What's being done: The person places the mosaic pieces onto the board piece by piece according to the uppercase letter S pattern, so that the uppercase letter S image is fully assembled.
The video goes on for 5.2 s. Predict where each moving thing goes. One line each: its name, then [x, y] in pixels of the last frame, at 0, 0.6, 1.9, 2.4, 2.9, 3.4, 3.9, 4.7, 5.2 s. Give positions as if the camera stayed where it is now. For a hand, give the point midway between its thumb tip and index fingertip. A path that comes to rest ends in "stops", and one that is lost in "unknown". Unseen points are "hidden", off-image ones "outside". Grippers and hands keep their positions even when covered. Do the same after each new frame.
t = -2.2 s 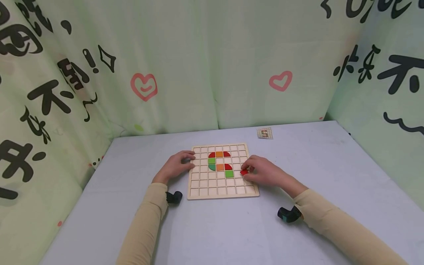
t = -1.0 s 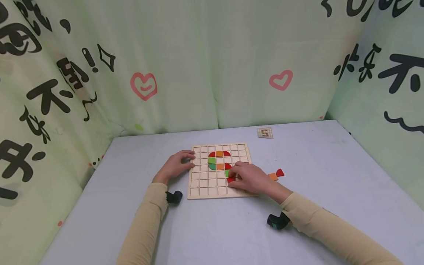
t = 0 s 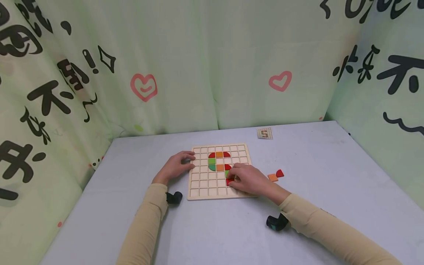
orange square mosaic piece: [272, 177] [272, 177] [272, 177] [271, 174] [270, 173] [270, 171] [266, 165] [246, 169] [235, 172]
right hand: [234, 181] [241, 175] [274, 176] [273, 173] [273, 173] [273, 170] [269, 164] [249, 168] [238, 172]

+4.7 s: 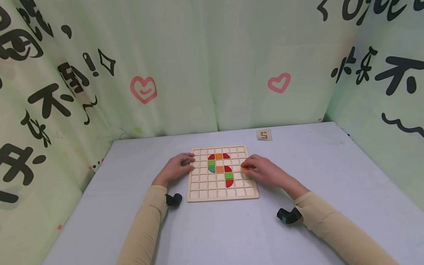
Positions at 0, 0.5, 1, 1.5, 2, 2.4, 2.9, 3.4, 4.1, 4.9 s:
orange square mosaic piece: [245, 170] [235, 174] [224, 182] [221, 183] stops
right hand: [248, 170] [237, 173] [226, 182] [223, 183] [224, 184] [224, 184] [225, 184] [250, 173] [279, 175] [276, 170]

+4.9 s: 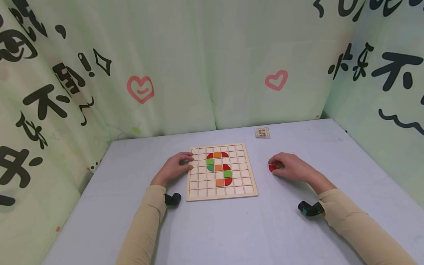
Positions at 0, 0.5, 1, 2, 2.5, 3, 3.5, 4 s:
red quarter-circle mosaic piece: [272, 168] [271, 168] [270, 168] [227, 176] [212, 181] stops
right hand: [274, 167] [273, 168] [272, 168] [230, 177] [215, 181] stops

